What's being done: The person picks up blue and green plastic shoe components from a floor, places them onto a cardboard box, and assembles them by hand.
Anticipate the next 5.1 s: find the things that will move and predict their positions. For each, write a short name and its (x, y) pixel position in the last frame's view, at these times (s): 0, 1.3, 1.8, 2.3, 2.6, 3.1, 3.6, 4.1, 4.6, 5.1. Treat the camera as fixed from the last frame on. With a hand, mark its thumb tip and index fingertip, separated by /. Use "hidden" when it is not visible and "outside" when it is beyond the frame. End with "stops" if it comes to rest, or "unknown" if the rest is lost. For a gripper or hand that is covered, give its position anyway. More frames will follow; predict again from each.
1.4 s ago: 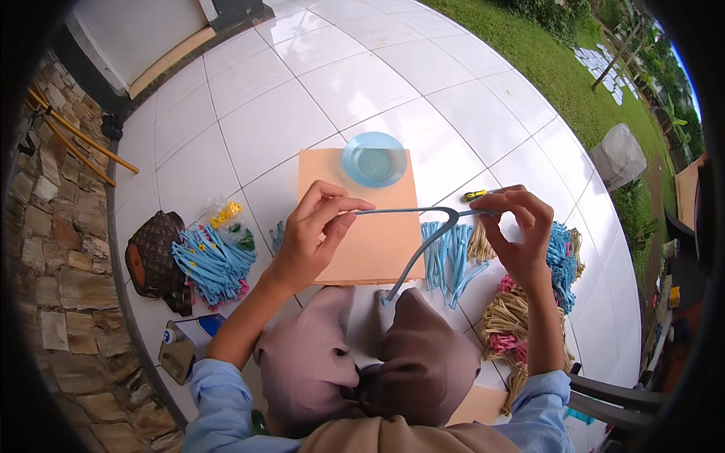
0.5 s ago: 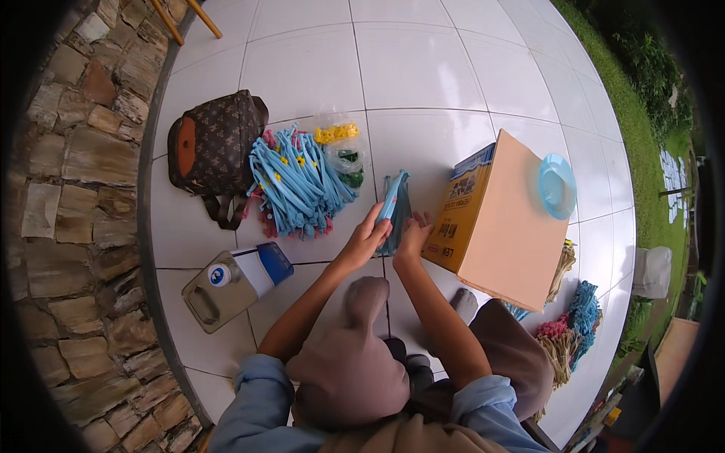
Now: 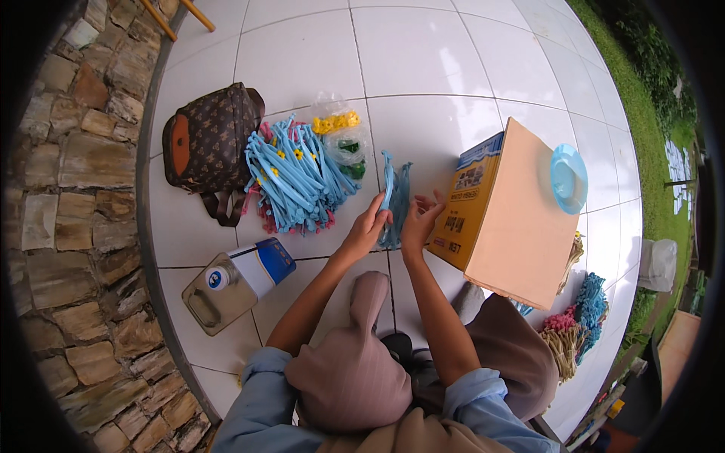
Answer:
light blue sandal strap pair: hidden hidden (514, 294) (593, 291) (606, 312) (625, 337) (610, 330) (608, 332) (631, 328) (631, 314)
light blue sandal strap pair: hidden hidden hidden hidden (603, 302) (624, 298) (597, 293) (568, 277) hidden hidden
light blue sandal strap pair: hidden hidden hidden hidden hidden (598, 347) (600, 325) (596, 323) (612, 327) (614, 308)
left hand: (389, 214)/(387, 188) (539, 311)/(543, 298) (499, 313)/(501, 306) (598, 322)/(595, 315) (570, 341)/(582, 333) (619, 315)/(632, 282) (593, 291)/(599, 280) (575, 282)/(570, 264) (594, 347)/(610, 322) (608, 316)/(609, 298)
right hand: (412, 204)/(434, 190) (545, 294)/(552, 286) (504, 308)/(516, 303) (591, 310)/(579, 295) (622, 302)/(610, 296) (629, 330)/(641, 321) (607, 330)/(626, 329) (606, 333)/(617, 330) (645, 334)/(645, 320) (630, 329)/(654, 321)

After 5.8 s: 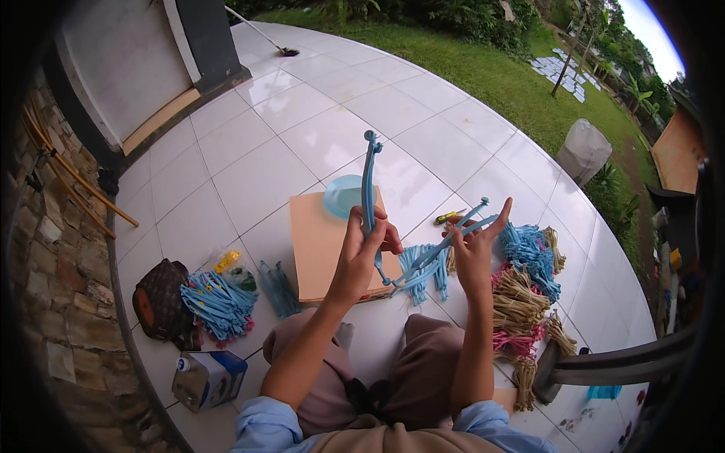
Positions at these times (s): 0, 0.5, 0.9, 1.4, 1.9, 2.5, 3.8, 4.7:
light blue sandal strap pair: (374, 232) (434, 234) (431, 234) (458, 248) (450, 215) (421, 232) (377, 229) (381, 229)
light blue sandal strap pair: (431, 260) (421, 306) (421, 307) (422, 308) (425, 281) hidden hidden hidden
left hand: (384, 223)/(385, 219) (442, 232)/(450, 220) (445, 240)/(447, 206) (445, 250)/(449, 222) (380, 220)/(360, 169) (395, 231)/(394, 219) (348, 245)/(361, 233) (350, 246)/(362, 232)
right hand: (453, 224)/(503, 198) (456, 250)/(476, 217) (442, 256)/(469, 214) (467, 243)/(505, 212) (461, 230)/(497, 203) (423, 255)/(412, 197) (391, 246)/(398, 207) (398, 244)/(380, 223)

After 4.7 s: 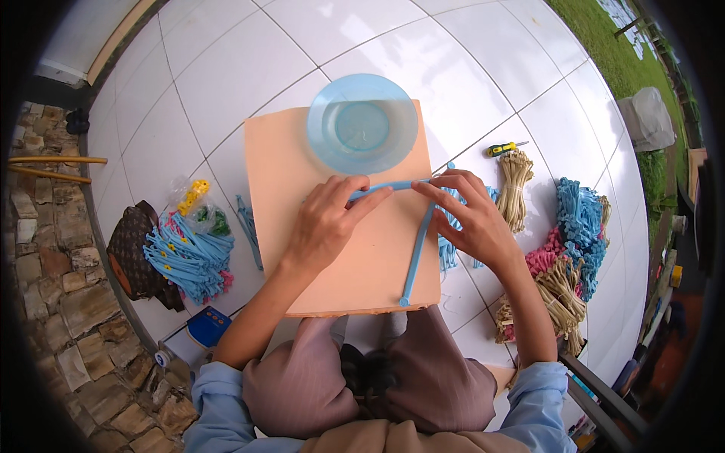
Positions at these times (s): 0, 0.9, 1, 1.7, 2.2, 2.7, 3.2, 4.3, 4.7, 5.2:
light blue sandal strap pair: (419, 186) (415, 183) (414, 185) (465, 256) (512, 379) (465, 424) (413, 414) outside outside outside
left hand: (359, 209)/(384, 189) (361, 207)/(386, 188) (362, 208)/(387, 188) (357, 250)/(338, 234) (188, 230)/(176, 242) (226, 286)/(179, 261) (441, 383)/(463, 433) outside outside/(433, 450) unknown
right hand: (442, 213)/(419, 180) (443, 212)/(419, 184) (443, 206)/(427, 175) (535, 261)/(587, 237) unknown

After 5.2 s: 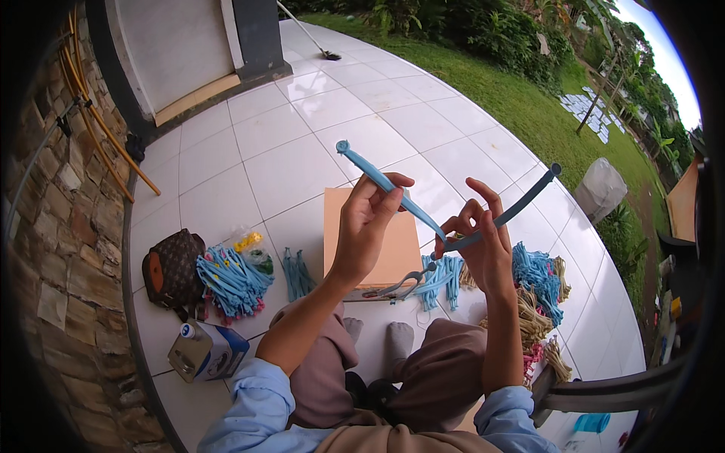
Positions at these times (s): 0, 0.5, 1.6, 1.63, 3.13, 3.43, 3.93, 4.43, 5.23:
light blue sandal strap pair: (444, 238) (466, 229) (422, 232) (422, 233) (418, 236) stops
left hand: (398, 191)/(405, 183) (419, 216)/(414, 209) (384, 240)/(387, 235) (384, 240)/(387, 235) (376, 247)/(395, 237) stops
right hand: (492, 206)/(467, 177) (491, 193)/(468, 181) (427, 206)/(416, 209) (427, 206)/(416, 209) (422, 240)/(433, 214) (425, 243)/(414, 228) (432, 249)/(406, 243) (429, 243)/(413, 210) (411, 203)/(398, 193)

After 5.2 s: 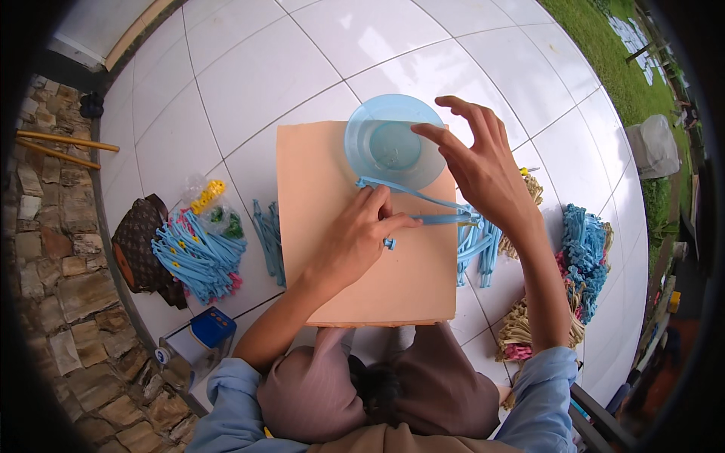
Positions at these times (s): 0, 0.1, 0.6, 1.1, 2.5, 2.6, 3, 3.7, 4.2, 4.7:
light blue sandal strap pair: (447, 214) (447, 215) (445, 213) (448, 215) (152, 405) (142, 353) (228, 258) (274, 239) hidden hidden
left hand: (384, 231)/(415, 222) (385, 232)/(413, 223) (383, 232)/(413, 221) (382, 230)/(412, 221) (135, 351)/(105, 293) (131, 321)/(132, 273) (215, 228)/(231, 225) (266, 227)/(265, 222) (210, 346)/(225, 324) (492, 264)/(490, 255)
right hand: (450, 158)/(424, 141) (471, 176)/(451, 151) (456, 238)/(441, 219) (484, 214)/(492, 194) (137, 379)/(66, 355) (122, 323)/(72, 289) (216, 238)/(223, 209) (282, 239)/(283, 217) (238, 315)/(235, 270) (499, 244)/(500, 232)

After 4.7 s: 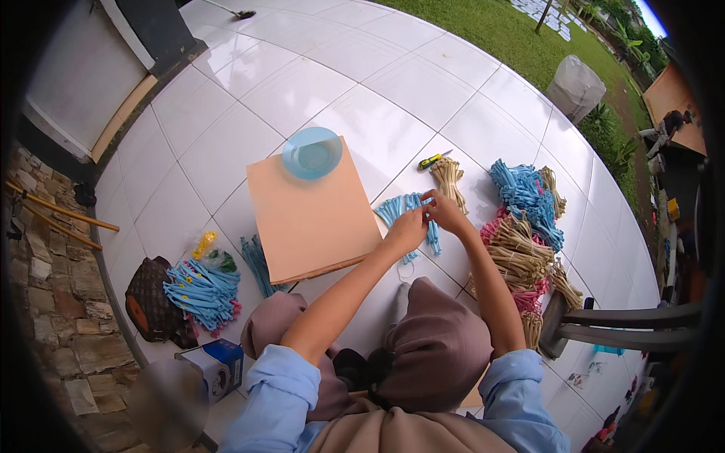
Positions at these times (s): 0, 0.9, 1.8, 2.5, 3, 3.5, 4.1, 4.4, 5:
light blue sandal strap pair: hidden (416, 230) (375, 191) (339, 210) (307, 272) (365, 191) (420, 182) (407, 168) (397, 168)
left hand: (427, 223)/(423, 219) (411, 227)/(408, 221) (337, 157)/(374, 171) (339, 215)/(340, 223) (261, 190)/(280, 235) (322, 152)/(349, 174) (374, 147)/(396, 138) (409, 186)/(399, 155) (412, 186)/(404, 165)
right hand: (427, 208)/(426, 200) (425, 226)/(435, 223) (417, 181)/(465, 136) (341, 216)/(404, 143) (377, 188)/(382, 152) (420, 196)/(441, 161) (443, 216)/(453, 174) (429, 198)/(438, 157) (420, 200)/(443, 148)

